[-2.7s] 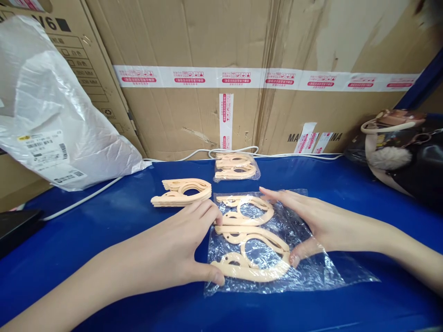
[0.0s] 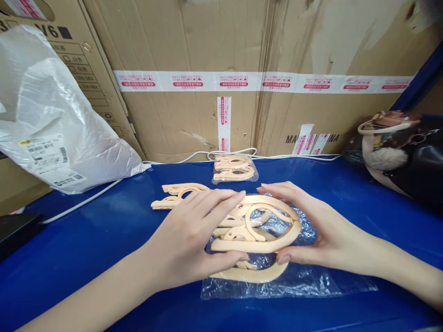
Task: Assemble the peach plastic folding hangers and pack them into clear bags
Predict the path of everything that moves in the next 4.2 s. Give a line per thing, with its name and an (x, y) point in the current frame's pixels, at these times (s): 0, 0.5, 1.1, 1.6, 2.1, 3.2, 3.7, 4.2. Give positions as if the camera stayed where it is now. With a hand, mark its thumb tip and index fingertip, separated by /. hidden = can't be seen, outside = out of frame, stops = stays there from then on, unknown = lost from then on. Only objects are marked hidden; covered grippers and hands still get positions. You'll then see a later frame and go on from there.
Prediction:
peach plastic folding hanger: (258, 224) (323, 180) (315, 210) (286, 210) (262, 214) (247, 212) stops
clear plastic bag with hangers: (269, 258) (269, 258) (266, 245) (268, 247) (270, 246) (269, 245) (269, 246) (267, 241)
left hand: (242, 247)/(249, 197) (216, 205)/(227, 191) (215, 199)/(220, 204) (215, 198)/(219, 205) (215, 198)/(219, 204) (213, 200)/(219, 204) (218, 206)/(223, 204) (219, 199)/(223, 203)
right hand: (276, 256)/(260, 191) (323, 191)/(312, 157) (328, 223)/(299, 181) (299, 226)/(278, 180) (298, 214)/(282, 176) (273, 217)/(264, 180) (271, 218)/(260, 187) (270, 216)/(261, 187)

